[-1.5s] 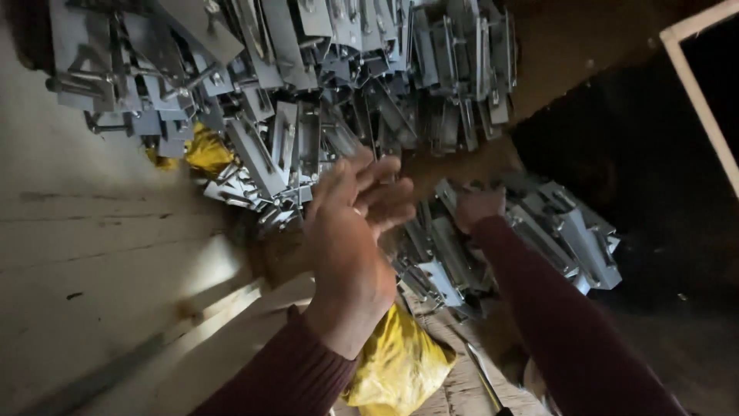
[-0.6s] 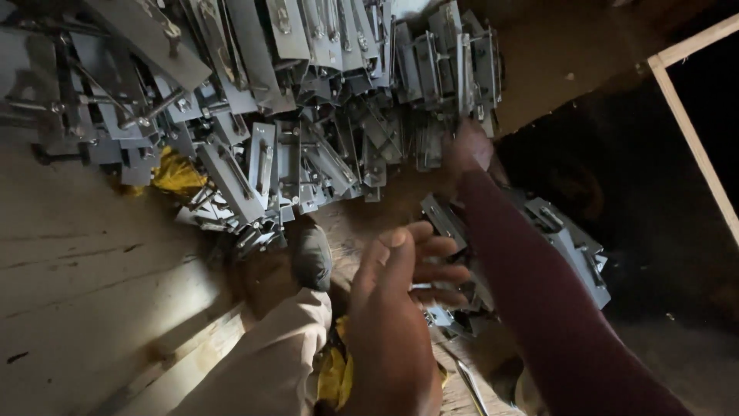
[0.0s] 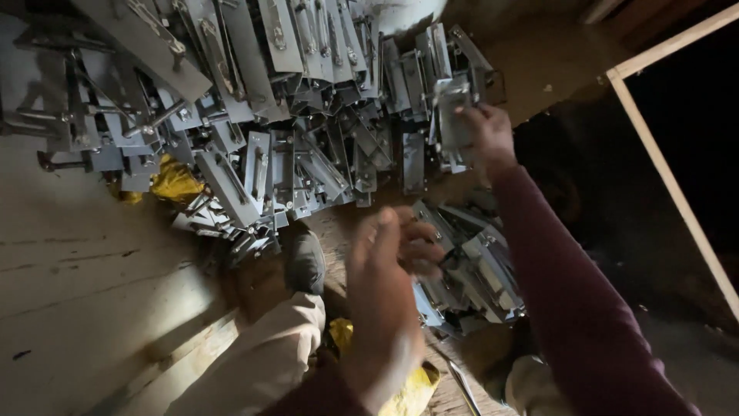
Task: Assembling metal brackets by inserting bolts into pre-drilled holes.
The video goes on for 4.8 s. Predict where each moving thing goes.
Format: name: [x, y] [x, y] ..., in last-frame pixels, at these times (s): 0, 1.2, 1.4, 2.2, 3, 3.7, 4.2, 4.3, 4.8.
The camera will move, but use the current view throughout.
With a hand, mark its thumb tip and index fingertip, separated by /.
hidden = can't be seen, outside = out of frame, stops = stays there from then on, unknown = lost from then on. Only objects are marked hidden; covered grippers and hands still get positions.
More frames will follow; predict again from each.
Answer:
grey metal angle bracket with bolts: [455, 119] [518, 250] [515, 253] [511, 269] [504, 263] [504, 263] [471, 240] [461, 234] [467, 231]
left hand: [386, 216]/[418, 216] [581, 296]/[541, 236] [589, 287]/[538, 231] [550, 247]/[533, 274] [527, 233]/[522, 253] [522, 233]/[519, 252] [509, 229]/[475, 226] [508, 231]/[468, 223] [510, 233]/[466, 217]
right hand: [459, 107]/[454, 111] [527, 274]/[499, 276] [510, 255]/[494, 242] [555, 230]/[518, 249] [568, 228]/[524, 268] [545, 246]/[531, 253] [516, 260]/[539, 235] [511, 249]/[528, 234] [509, 247]/[523, 236]

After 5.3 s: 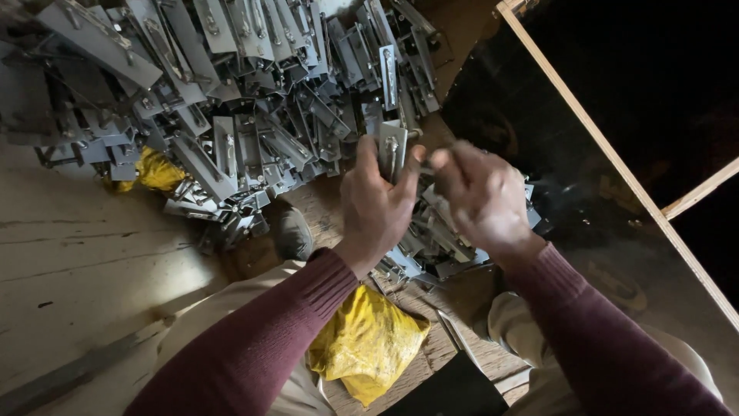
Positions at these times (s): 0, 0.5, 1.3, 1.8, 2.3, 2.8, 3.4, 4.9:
grey metal angle bracket with bolts: [393, 159] [391, 157] [396, 160] [358, 150] [360, 152] [363, 152] [362, 153] [375, 170]
left hand: [426, 152]/[398, 148] [423, 152]/[394, 150] [428, 151]/[400, 154] [385, 126]/[363, 141] [393, 126]/[369, 139] [393, 131]/[367, 142] [392, 132]/[366, 144] [355, 122]/[378, 135]
right hand: [438, 159]/[439, 174] [430, 164]/[441, 163] [448, 154]/[443, 193] [408, 197]/[430, 208] [405, 208]/[417, 195] [407, 202]/[430, 208] [409, 198]/[428, 210] [412, 210]/[415, 201]

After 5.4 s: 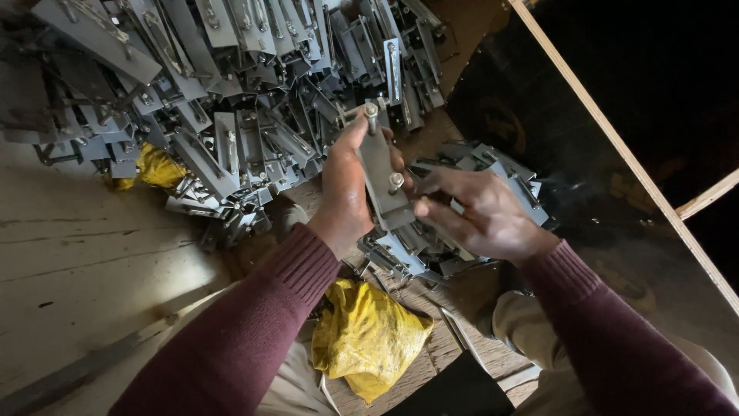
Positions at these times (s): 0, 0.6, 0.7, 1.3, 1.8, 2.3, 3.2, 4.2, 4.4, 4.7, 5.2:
grey metal angle bracket with bolts: [380, 169] [382, 167] [383, 168] [384, 166] [403, 172] [435, 183] hidden hidden hidden hidden hidden
left hand: [360, 119]/[386, 134] [360, 121]/[388, 131] [360, 123]/[387, 132] [361, 119]/[393, 132] [383, 120]/[421, 133] [412, 133]/[412, 139] [413, 171]/[408, 174] [332, 166]/[335, 157] [314, 160]/[320, 146] [324, 161]/[332, 144] [325, 160]/[332, 150]
right hand: [419, 204]/[421, 206] [417, 202]/[427, 217] [421, 196]/[435, 230] [416, 204]/[432, 235] [443, 159]/[395, 182] [461, 151]/[418, 153] [420, 251]/[450, 234] [397, 172]/[412, 172] [389, 142]/[409, 135] [378, 141]/[401, 125] [379, 130]/[381, 136]

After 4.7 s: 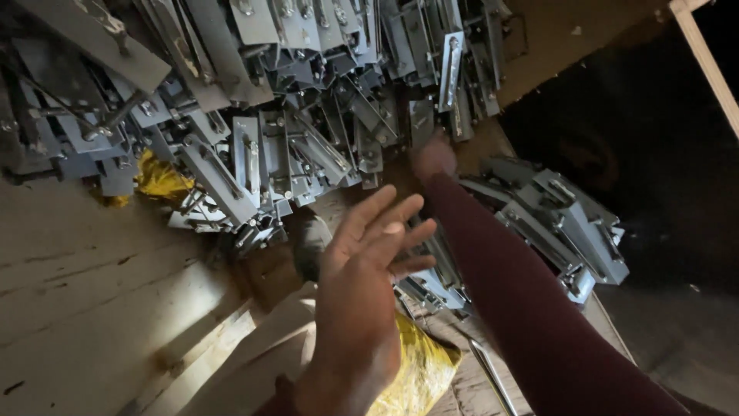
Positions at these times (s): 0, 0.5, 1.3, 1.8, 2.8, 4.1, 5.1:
grey metal angle bracket with bolts: [421, 124] [427, 137] [520, 220] [564, 260] [495, 254] [509, 252] [449, 221]
left hand: [392, 228]/[395, 193] [392, 224]/[394, 199] [521, 237]/[515, 199] [553, 247]/[545, 225] [550, 236]/[520, 206] [556, 255]/[528, 236] [495, 197]/[463, 193]
right hand: [411, 148]/[439, 131] [428, 150]/[428, 155] [517, 236]/[519, 235] [586, 290]/[539, 281] [577, 278]/[602, 251] [592, 252]/[560, 288] [526, 303]/[534, 302]

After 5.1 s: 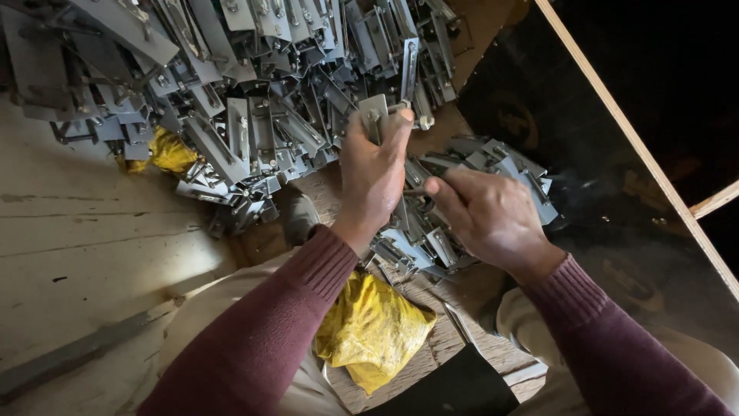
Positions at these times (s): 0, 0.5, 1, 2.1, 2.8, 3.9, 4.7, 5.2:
grey metal angle bracket with bolts: [379, 141] [378, 141] [408, 167] [427, 194] [429, 197] [427, 193] [391, 163] [392, 163]
left hand: [408, 118]/[394, 127] [409, 115]/[397, 123] [401, 112]/[415, 120] [446, 136]/[462, 165] [450, 143]/[464, 171] [448, 140]/[455, 167] [362, 103]/[379, 89] [367, 93]/[397, 116]
right hand: [434, 194]/[445, 199] [422, 201]/[437, 193] [454, 154]/[465, 139] [471, 149]/[465, 191] [472, 142]/[465, 191] [480, 133]/[456, 183] [426, 214]/[437, 212] [431, 221]/[435, 200]

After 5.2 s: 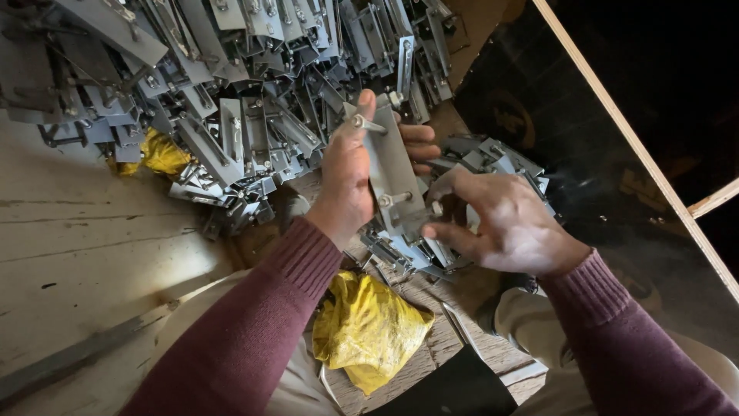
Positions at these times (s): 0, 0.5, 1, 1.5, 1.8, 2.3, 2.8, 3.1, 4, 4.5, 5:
grey metal angle bracket with bolts: [390, 165] [389, 163] [389, 162] [395, 167] [413, 169] [446, 157] [444, 154] [420, 171] hidden hidden hidden
left hand: [364, 93]/[395, 117] [361, 94]/[389, 118] [362, 93]/[392, 116] [369, 94]/[402, 120] [383, 109]/[448, 106] [391, 110]/[433, 108] [322, 99]/[370, 112] [314, 100]/[364, 109] [300, 114]/[340, 116] [350, 153]/[353, 123] [334, 145]/[345, 130]
right hand: [430, 224]/[434, 202] [430, 218]/[436, 203] [433, 215]/[442, 214] [452, 175]/[432, 204] [461, 153]/[405, 170] [499, 141]/[431, 119] [438, 174]/[446, 136] [413, 185]/[425, 159] [389, 170]/[413, 163] [386, 140]/[404, 130] [395, 139]/[389, 138]

